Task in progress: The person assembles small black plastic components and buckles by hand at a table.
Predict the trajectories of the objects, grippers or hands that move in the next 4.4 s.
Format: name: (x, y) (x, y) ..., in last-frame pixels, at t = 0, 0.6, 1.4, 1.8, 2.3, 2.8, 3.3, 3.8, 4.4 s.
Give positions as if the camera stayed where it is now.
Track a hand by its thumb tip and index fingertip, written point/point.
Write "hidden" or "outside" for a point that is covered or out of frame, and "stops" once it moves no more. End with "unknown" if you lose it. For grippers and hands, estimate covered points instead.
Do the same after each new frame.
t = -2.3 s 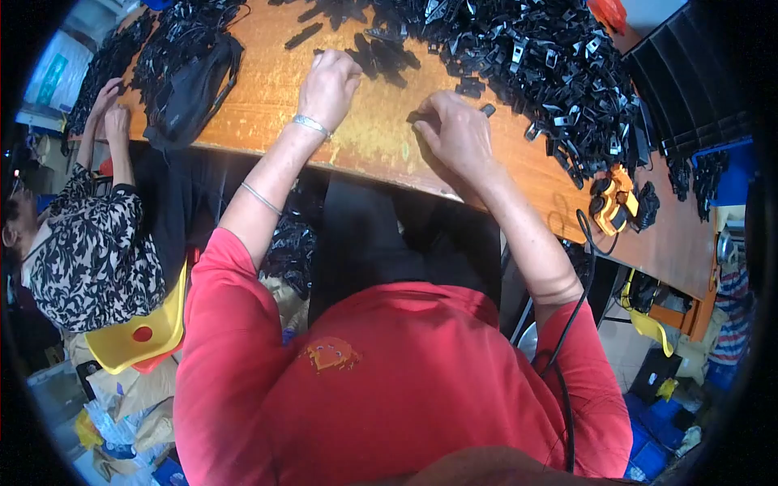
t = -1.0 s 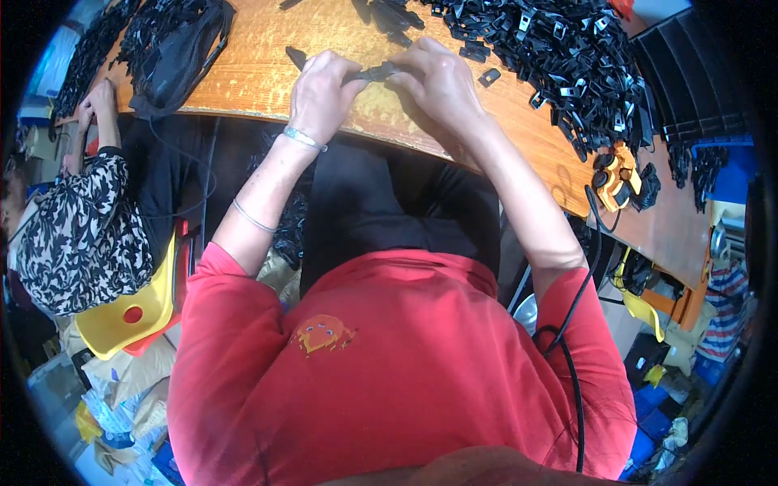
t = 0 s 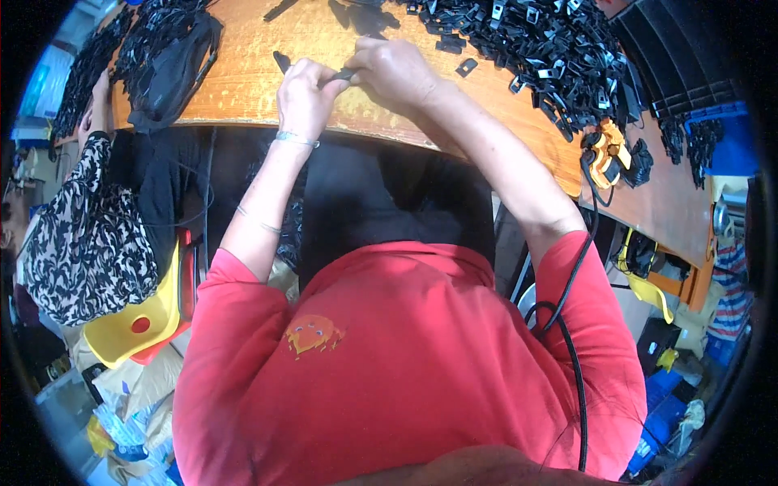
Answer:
black plastic strip: (283, 62) (289, 71) (328, 78) (330, 76) hidden hidden hidden hidden hidden
small black buckle: (467, 67) (457, 72) (354, 73) (343, 75) hidden hidden hidden hidden hidden
black plastic strip: hidden hidden hidden hidden (375, 35) (378, 33) (377, 64) stops
small black buckle: hidden hidden hidden hidden (445, 44) (444, 49) (430, 67) (421, 58) (390, 82)
left hand: (345, 83)/(330, 76) (279, 74)/(287, 52) (328, 86)/(323, 72) (329, 88)/(322, 78) (253, 87)/(255, 81) (366, 33)/(375, 21) (369, 65)/(372, 51) (364, 65)/(362, 47) (378, 79)/(376, 76)
right hand: (352, 79)/(353, 69) (459, 77)/(455, 66) (357, 81)/(358, 66) (342, 82)/(341, 70) (442, 50)/(442, 40) (449, 60)/(442, 52) (438, 75)/(431, 64) (421, 70)/(427, 62) (393, 88)/(402, 74)

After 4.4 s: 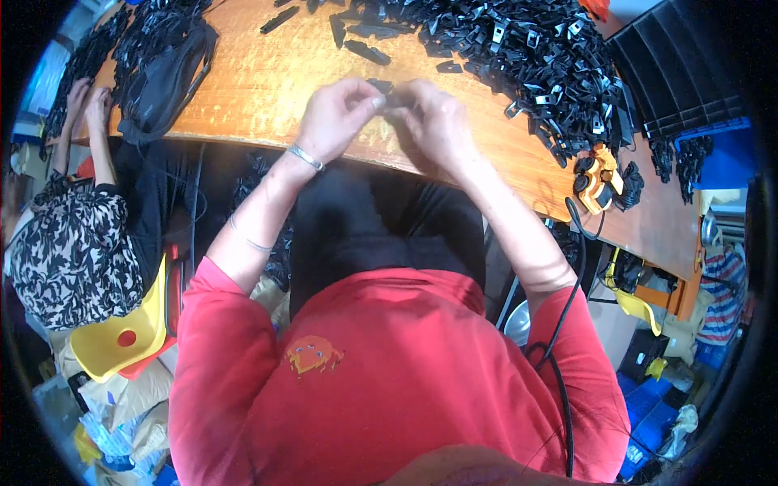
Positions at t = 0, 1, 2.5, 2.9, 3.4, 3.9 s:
black plastic strip: (378, 85) (363, 78) hidden hidden hidden hidden
small black buckle: (388, 106) (375, 78) hidden hidden hidden hidden
black plastic strip: (367, 52) (367, 52) (365, 78) (365, 71) hidden hidden
small black buckle: (449, 67) (449, 67) (392, 73) (375, 74) hidden hidden
left hand: (376, 102)/(374, 99) (359, 87)/(354, 77) (363, 86)/(358, 76) (365, 82)/(357, 72) (317, 50)/(317, 36) (376, 40)/(381, 22)
right hand: (392, 113)/(401, 99) (371, 85)/(374, 73) (395, 81)/(398, 69) (376, 79)/(379, 71) (441, 54)/(436, 49) (423, 66)/(422, 54)

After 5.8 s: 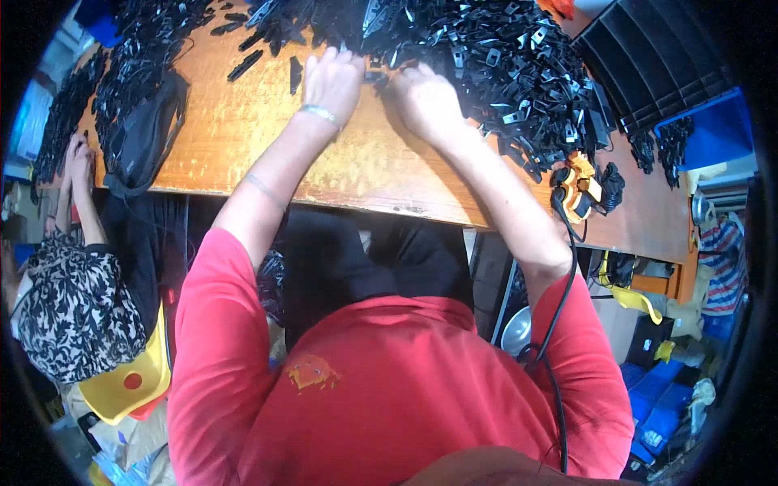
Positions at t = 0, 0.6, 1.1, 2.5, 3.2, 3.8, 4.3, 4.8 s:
small black buckle: (391, 75) (403, 115) (364, 100) hidden hidden hidden hidden hidden
black plastic strip: hidden hidden (315, 77) (315, 77) (324, 98) (320, 109) (301, 134) hidden
small black buckle: hidden (301, 179) (301, 179) (303, 178) (371, 128) (342, 101) (312, 130) hidden
left hand: (358, 75)/(357, 70) (334, 103)/(339, 97) (338, 112)/(339, 100) (276, 112)/(269, 96) (315, 91)/(325, 79) (316, 116)/(309, 106) (287, 142)/(281, 134) (287, 80)/(278, 59)
right hand: (401, 93)/(402, 87) (408, 121)/(401, 112) (370, 107)/(373, 94) (312, 186)/(311, 177) (374, 140)/(380, 129) (348, 105)/(349, 95) (321, 137)/(327, 127) (393, 62)/(398, 53)

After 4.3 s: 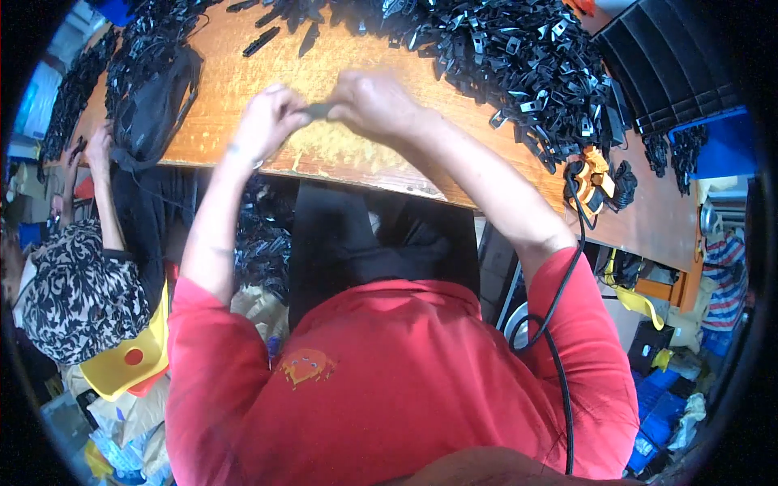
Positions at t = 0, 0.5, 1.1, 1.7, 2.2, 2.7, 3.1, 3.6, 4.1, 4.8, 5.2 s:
black plastic strip: (309, 39) (309, 39) (332, 68) (329, 78) (329, 78) (327, 90) (328, 88) hidden hidden hidden hidden
small black buckle: hidden hidden (391, 71) (369, 81) (368, 81) (352, 82) (339, 87) hidden hidden hidden hidden
black plastic strip: hidden hidden hidden hidden hidden hidden hidden hidden (294, 31) (345, 100) (344, 100)
small black buckle: hidden hidden hidden hidden hidden hidden hidden hidden (378, 81) (399, 100) (396, 97)
left hand: (299, 121)/(294, 112) (301, 58)/(292, 38) (327, 76)/(327, 60) (348, 104)/(348, 85) (352, 120)/(345, 119) (322, 97)/(318, 87) (325, 95)/(321, 87) (234, 113)/(233, 100) (291, 48)/(286, 47) (334, 96)/(346, 86) (334, 108)/(330, 94)
right hand: (334, 116)/(341, 106) (410, 45)/(415, 36) (410, 73)/(405, 66) (380, 97)/(379, 93) (358, 126)/(355, 111) (358, 87)/(362, 76) (343, 92)/(343, 82) (383, 67)/(380, 63) (389, 88)/(385, 77) (408, 111)/(408, 107) (394, 100)/(397, 93)

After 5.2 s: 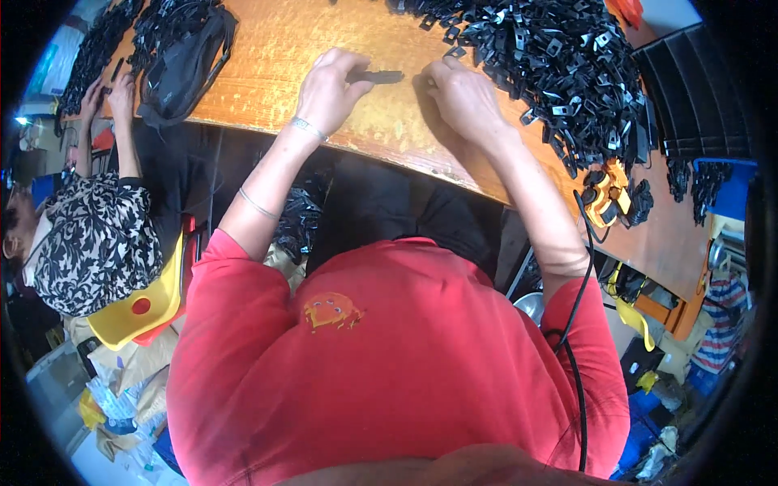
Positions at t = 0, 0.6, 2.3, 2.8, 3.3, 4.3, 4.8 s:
small black buckle: (430, 80) (401, 70) hidden hidden hidden hidden hidden
bunch of black plastic strips: hidden hidden outside (400, 6) (409, 17) (361, 47) (355, 39)
small black buckle: hidden hidden hidden hidden hidden (435, 79) (445, 102)
left hand: (368, 83)/(365, 69) (367, 85)/(360, 74) (463, 11)/outside (441, 15)/outside outside (395, 69)/(402, 47) (398, 77)/(411, 59)
right hand: (428, 83)/(431, 76) (402, 81)/(406, 65) (444, 58)/(444, 52) (449, 64)/(444, 50) (446, 62)/(442, 50) (430, 82)/(442, 68) (445, 110)/(457, 101)

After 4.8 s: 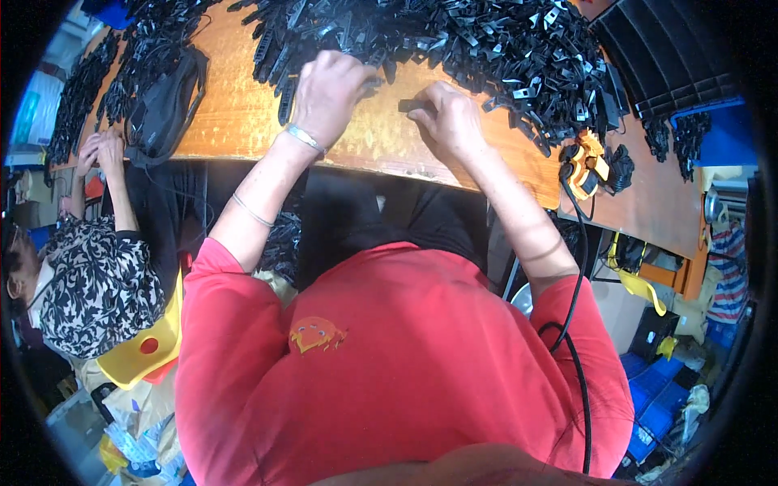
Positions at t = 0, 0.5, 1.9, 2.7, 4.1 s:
black plastic strip: (366, 87) (359, 125) hidden hidden hidden
black plastic strip: hidden (345, 87) (353, 77) (359, 134) (253, 173)
small black buckle: hidden hidden (450, 77) (387, 110) (262, 170)
left hand: (363, 88)/(373, 70) (358, 132)/(353, 119) (349, 95)/(350, 73) (363, 124)/(367, 102) (259, 171)/(259, 154)
right hand: (412, 113)/(423, 102) (403, 118)/(404, 106) (452, 90)/(463, 77) (388, 124)/(391, 103) (344, 126)/(342, 117)

